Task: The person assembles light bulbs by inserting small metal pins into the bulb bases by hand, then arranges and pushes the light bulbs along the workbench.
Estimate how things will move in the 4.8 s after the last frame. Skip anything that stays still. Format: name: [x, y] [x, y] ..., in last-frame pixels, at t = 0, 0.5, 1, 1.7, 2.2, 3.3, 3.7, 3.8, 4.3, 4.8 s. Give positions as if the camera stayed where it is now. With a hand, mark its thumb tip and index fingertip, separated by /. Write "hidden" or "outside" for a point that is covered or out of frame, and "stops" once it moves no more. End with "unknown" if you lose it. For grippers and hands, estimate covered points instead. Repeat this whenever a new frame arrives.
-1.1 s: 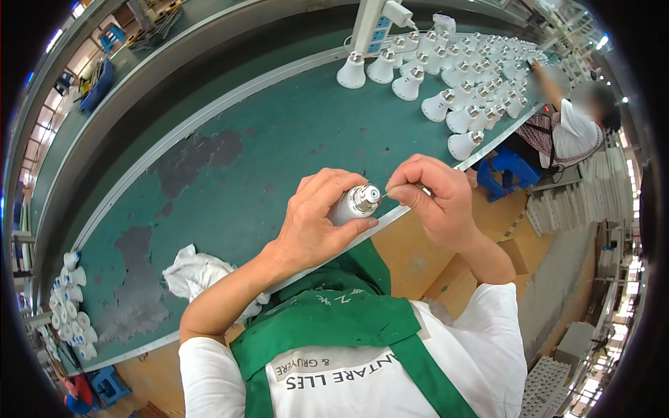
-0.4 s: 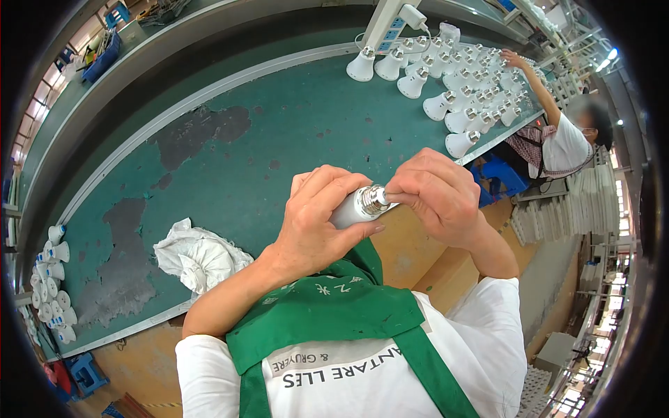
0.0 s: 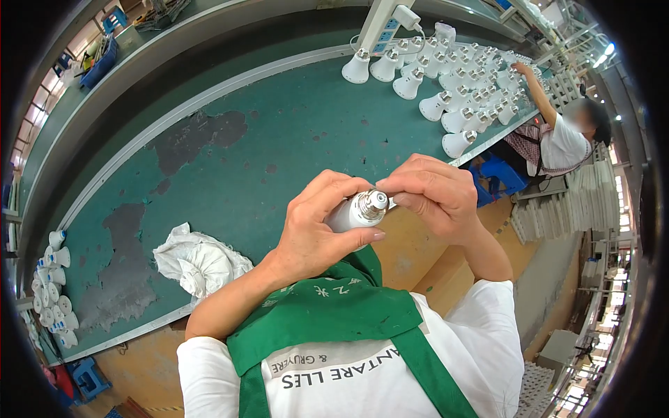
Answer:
white light bulb with metal base: [358, 210] [354, 205] [365, 198] [418, 134] [437, 81] [445, 73] [445, 73] [445, 73] [423, 83] [417, 73]
white light bulb with metal base: [385, 66] [385, 66] [385, 66] [385, 66] [385, 66] [404, 91] [413, 90] [414, 90] [419, 88] [380, 90]
left hand: [375, 232]/[370, 189] [372, 215]/[355, 185] [376, 210]/[365, 181] [394, 160]/[387, 122] [340, 110]/[330, 87] [399, 99]/[397, 81] [408, 101]/[404, 81] [406, 102]/[404, 80] [422, 98]/[415, 75] [384, 99]/[380, 74]
right hand: [390, 200]/[386, 183] [381, 211]/[388, 185] [383, 202]/[398, 185] [426, 133]/[437, 115] [435, 74]/[443, 71] [447, 144]/[471, 135] [450, 140]/[477, 135] [466, 134]/[493, 130] [432, 72]/[429, 67] [420, 81]/[418, 82]

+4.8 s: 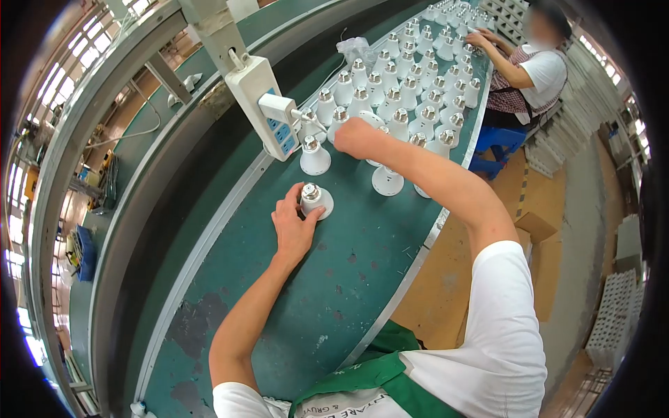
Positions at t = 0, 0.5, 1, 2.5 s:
white light bulb with metal base: [359, 167] [356, 189] [315, 257] [309, 264]
left hand: [323, 211]/[304, 185] [368, 235]/[335, 197] [323, 266]/[308, 244] [313, 268]/[282, 249]
right hand: [354, 145]/[353, 148] [361, 181]/[352, 163] [331, 170]/[326, 160] [339, 196]/[342, 202]

